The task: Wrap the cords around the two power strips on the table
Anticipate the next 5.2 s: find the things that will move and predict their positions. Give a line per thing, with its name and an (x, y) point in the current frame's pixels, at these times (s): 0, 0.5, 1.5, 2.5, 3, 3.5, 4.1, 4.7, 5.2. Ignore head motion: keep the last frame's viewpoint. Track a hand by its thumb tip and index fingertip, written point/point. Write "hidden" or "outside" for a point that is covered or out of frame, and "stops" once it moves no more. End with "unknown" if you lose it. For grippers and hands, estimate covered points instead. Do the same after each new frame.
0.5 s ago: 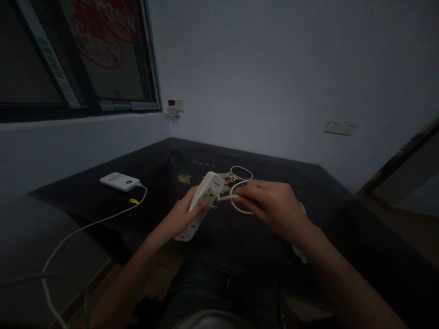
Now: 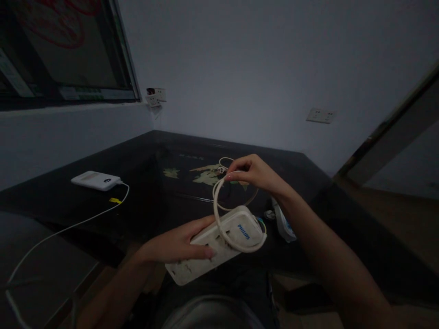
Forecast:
white Philips power strip with cord: (215, 245) (222, 242) (213, 230) (208, 231) (214, 236) (212, 232) (212, 230) (210, 240) (205, 231)
left hand: (215, 255)/(230, 225) (213, 255)/(224, 223) (209, 239)/(199, 195) (202, 239)/(192, 193) (213, 239)/(207, 198) (211, 236)/(205, 194) (218, 240)/(199, 192) (206, 257)/(194, 194) (204, 243)/(180, 189)
right hand: (222, 179)/(226, 181) (230, 178)/(229, 181) (234, 182)/(233, 186) (237, 181)/(228, 175) (246, 192)/(224, 175) (233, 202)/(226, 198) (233, 186)/(226, 194) (243, 177)/(240, 179) (253, 185)/(250, 188)

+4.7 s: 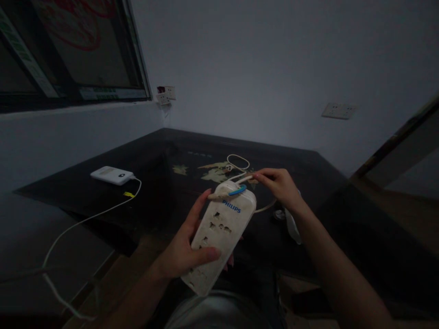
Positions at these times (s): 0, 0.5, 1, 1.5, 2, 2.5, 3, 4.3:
white Philips power strip with cord: (219, 238) (214, 228) (204, 211) (208, 216) (208, 215) (211, 222) (219, 242) (222, 247)
left hand: (216, 254)/(204, 191) (214, 240)/(190, 186) (210, 214)/(185, 175) (216, 220)/(200, 184) (217, 218)/(212, 200) (222, 224)/(218, 205) (229, 249)/(233, 219) (229, 261)/(233, 225)
right hand: (253, 175)/(249, 178) (263, 184)/(260, 186) (259, 201)/(253, 201) (265, 197)/(262, 198) (265, 197)/(263, 197) (250, 202)/(251, 204) (233, 213)/(236, 209) (230, 199)/(237, 208)

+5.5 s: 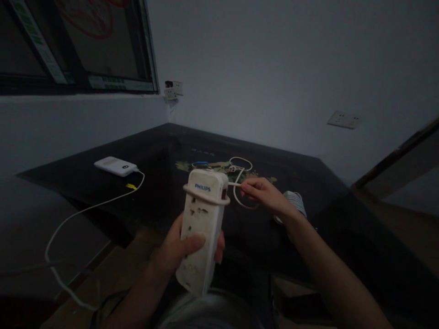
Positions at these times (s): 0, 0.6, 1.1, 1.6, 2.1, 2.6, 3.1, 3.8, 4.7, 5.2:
white Philips power strip with cord: (202, 230) (188, 214) (211, 238) (227, 250) (235, 251) (234, 228) (223, 216) (194, 193) (172, 154) (182, 120)
left hand: (207, 242)/(217, 226) (198, 211)/(197, 203) (222, 242)/(225, 219) (230, 265)/(241, 239) (235, 267)/(246, 242) (235, 242)/(239, 218) (231, 224)/(228, 201) (204, 190)/(199, 184) (182, 158)/(181, 147) (201, 118)/(204, 117)
right hand: (238, 186)/(241, 197) (253, 200)/(250, 206) (250, 212)/(252, 215) (233, 220)/(237, 219) (234, 207)/(235, 212) (236, 203)/(238, 208) unknown

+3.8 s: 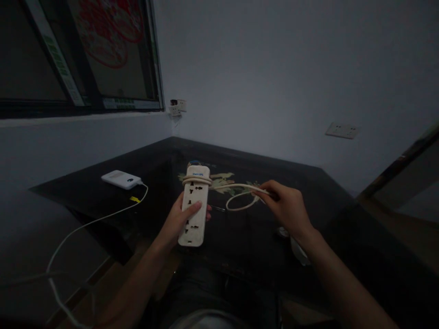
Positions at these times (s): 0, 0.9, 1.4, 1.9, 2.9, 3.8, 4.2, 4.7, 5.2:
white Philips power strip with cord: (195, 206) (174, 170) (184, 139) (190, 166) (223, 198) (210, 202) (209, 207) (222, 240) (247, 252)
left hand: (205, 202)/(200, 196) (183, 174)/(183, 163) (199, 142)/(202, 138) (204, 167)/(201, 158) (233, 204)/(230, 181) (220, 200)/(214, 186) (220, 206)/(216, 188) (232, 251)/(239, 223) (238, 272)/(244, 244)
right hand: (255, 192)/(257, 193) (269, 101)/(274, 92) (289, 62)/(301, 71) (291, 105)/(292, 116) unknown

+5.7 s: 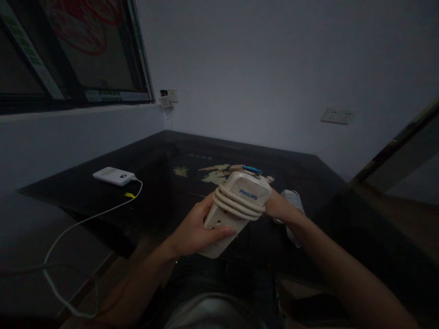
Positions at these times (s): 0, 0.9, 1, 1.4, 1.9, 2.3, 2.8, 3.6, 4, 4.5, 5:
white Philips power strip with cord: (233, 213) (234, 209) (238, 206) (226, 214) (249, 248) (261, 263) (215, 197) (189, 192) (216, 219) (243, 256) (214, 207)
left hand: (236, 232)/(235, 200) (238, 238)/(237, 206) (236, 243)/(237, 215) (217, 242)/(230, 224) (213, 301)/(236, 245) (227, 315)/(237, 253) (213, 224)/(215, 208) (193, 206)/(193, 198) (215, 232)/(220, 215) (215, 281)/(230, 251) (192, 247)/(211, 227)

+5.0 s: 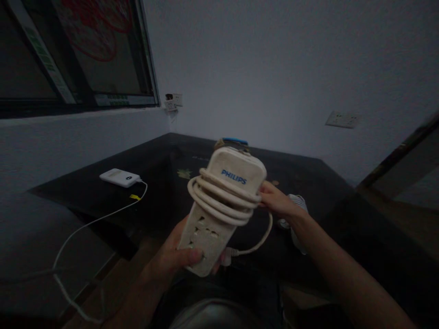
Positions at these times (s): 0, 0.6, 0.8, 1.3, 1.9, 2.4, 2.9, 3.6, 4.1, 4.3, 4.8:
white Philips power strip with cord: (219, 212) (191, 190) (189, 190) (195, 194) (228, 214) (227, 211) (237, 226) (249, 267) (238, 234) (223, 218) (212, 218)
left hand: (199, 253)/(217, 233) (189, 216)/(199, 204) (188, 214)/(198, 203) (192, 215)/(201, 206) (225, 227)/(226, 217) (224, 227)/(227, 216) (232, 241)/(234, 227) (229, 291)/(242, 266) (219, 267)/(232, 240) (216, 242)/(223, 227) (207, 234)/(214, 230)
right hand: (244, 190)/(241, 192) (273, 191)/(272, 192) (282, 192)/(279, 190) (286, 194)/(287, 203) (276, 207)/(276, 204) (278, 259)/(281, 288) (285, 231)/(278, 244) (237, 222)/(241, 217) (237, 221)/(233, 225) (250, 243)/(243, 248) (282, 227)/(274, 229)

